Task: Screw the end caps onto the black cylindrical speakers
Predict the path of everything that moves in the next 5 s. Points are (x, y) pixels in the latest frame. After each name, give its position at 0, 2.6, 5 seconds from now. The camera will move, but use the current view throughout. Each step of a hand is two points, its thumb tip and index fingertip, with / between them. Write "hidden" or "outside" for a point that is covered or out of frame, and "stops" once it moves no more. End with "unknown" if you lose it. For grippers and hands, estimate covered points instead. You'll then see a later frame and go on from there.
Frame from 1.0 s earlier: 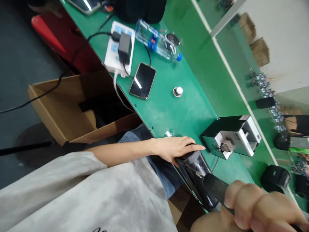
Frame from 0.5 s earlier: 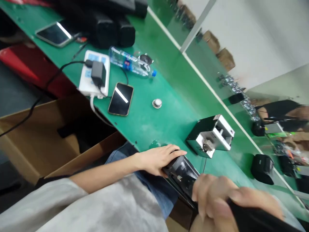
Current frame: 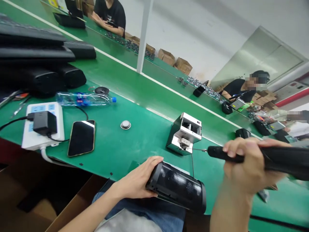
black electric screwdriver: (256, 157) (251, 150) hidden
right hand: (242, 141)/(266, 146) (236, 135)/(253, 136) unknown

